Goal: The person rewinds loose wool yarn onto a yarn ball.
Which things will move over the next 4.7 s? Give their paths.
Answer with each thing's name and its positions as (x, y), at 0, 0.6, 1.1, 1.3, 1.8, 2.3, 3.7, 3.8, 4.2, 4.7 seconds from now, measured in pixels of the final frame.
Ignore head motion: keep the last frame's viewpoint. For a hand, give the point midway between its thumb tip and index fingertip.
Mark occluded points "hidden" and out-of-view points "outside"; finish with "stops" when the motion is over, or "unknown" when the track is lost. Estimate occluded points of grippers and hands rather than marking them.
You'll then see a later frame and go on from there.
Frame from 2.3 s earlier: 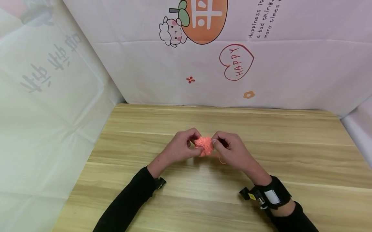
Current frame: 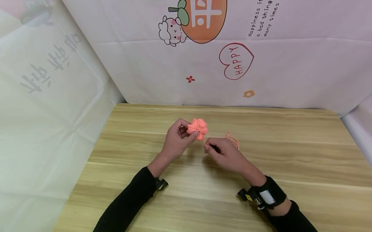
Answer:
coral yarn ball with loose strand: (198, 129) (202, 137) (206, 150) (208, 155) (210, 157) (208, 148) (198, 131) (198, 132) (201, 134) (204, 141)
left hand: (198, 132) (203, 140) (207, 149) (207, 153) (209, 155) (207, 149) (197, 133) (197, 134) (200, 137) (204, 144)
right hand: (209, 150) (211, 149) (214, 144) (215, 143) (215, 143) (215, 143) (212, 147) stops

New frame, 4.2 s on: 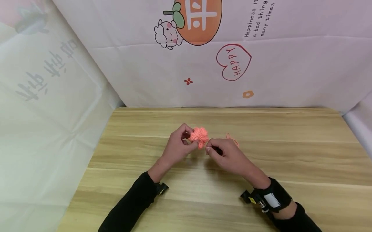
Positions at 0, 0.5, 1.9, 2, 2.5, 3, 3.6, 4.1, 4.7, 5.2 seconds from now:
coral yarn ball with loose strand: (199, 137) (203, 143) (210, 158) (210, 157) (208, 151) (205, 143) (199, 131) (201, 135) (204, 143) (207, 153)
left hand: (199, 139) (203, 146) (209, 158) (208, 156) (206, 151) (204, 144) (198, 135) (200, 138) (204, 145) (207, 153)
right hand: (212, 152) (213, 150) (216, 145) (216, 145) (214, 146) (210, 142) (210, 149) (212, 152) (216, 149) (218, 147)

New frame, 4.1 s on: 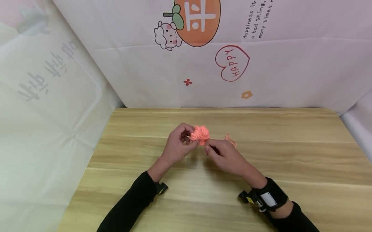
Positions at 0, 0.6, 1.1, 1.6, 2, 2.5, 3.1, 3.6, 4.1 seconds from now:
coral yarn ball with loose strand: (201, 135) (203, 143) (206, 152) (207, 159) (204, 149) (199, 136) (198, 133) (200, 139) (203, 148)
left hand: (199, 138) (203, 145) (206, 153) (207, 157) (203, 149) (198, 139) (196, 136) (199, 141) (204, 149)

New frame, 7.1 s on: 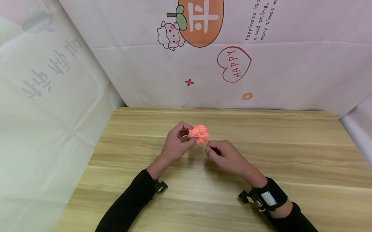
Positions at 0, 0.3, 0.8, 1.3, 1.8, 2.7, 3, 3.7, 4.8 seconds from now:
coral yarn ball with loose strand: (199, 134) (200, 137) (203, 144) (205, 156) (209, 163) (206, 149) (203, 140) (197, 129) (204, 139)
left hand: (198, 136) (199, 139) (202, 146) (205, 156) (207, 160) (204, 149) (201, 140) (196, 131) (207, 141)
right hand: (211, 153) (212, 153) (213, 152) (213, 150) (214, 150) (211, 147) (210, 147) (210, 152) (209, 143)

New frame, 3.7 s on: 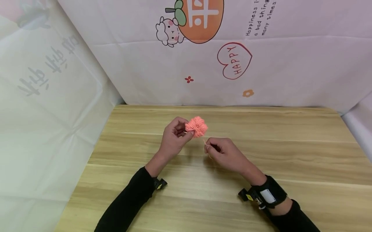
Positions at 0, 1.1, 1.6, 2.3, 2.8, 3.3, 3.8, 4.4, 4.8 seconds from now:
coral yarn ball with loose strand: (196, 127) (204, 138) (201, 135) (199, 133) (202, 143) (208, 153) (210, 155) (209, 148) (205, 137)
left hand: (195, 129) (207, 139) (203, 136) (200, 136) (206, 146) (209, 153) (212, 155) (210, 148) (206, 138)
right hand: (210, 150) (209, 141) (206, 143) (208, 148) (214, 144) (216, 142) (216, 141) (214, 144) (211, 142)

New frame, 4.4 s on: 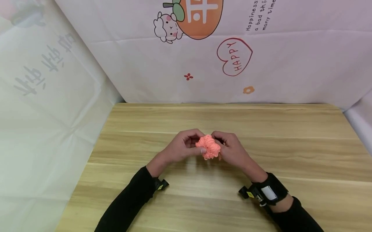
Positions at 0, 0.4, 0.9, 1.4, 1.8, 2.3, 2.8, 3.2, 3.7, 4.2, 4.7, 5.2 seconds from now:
coral yarn ball with loose strand: (209, 146) (204, 135) (200, 131) (202, 135) (205, 144) (209, 153) (211, 155) (209, 146) (202, 131) (201, 130) (203, 133) (206, 141)
left hand: (210, 147) (205, 136) (201, 132) (204, 138) (207, 146) (211, 153) (212, 155) (210, 146) (204, 133) (202, 132) (205, 136) (208, 143)

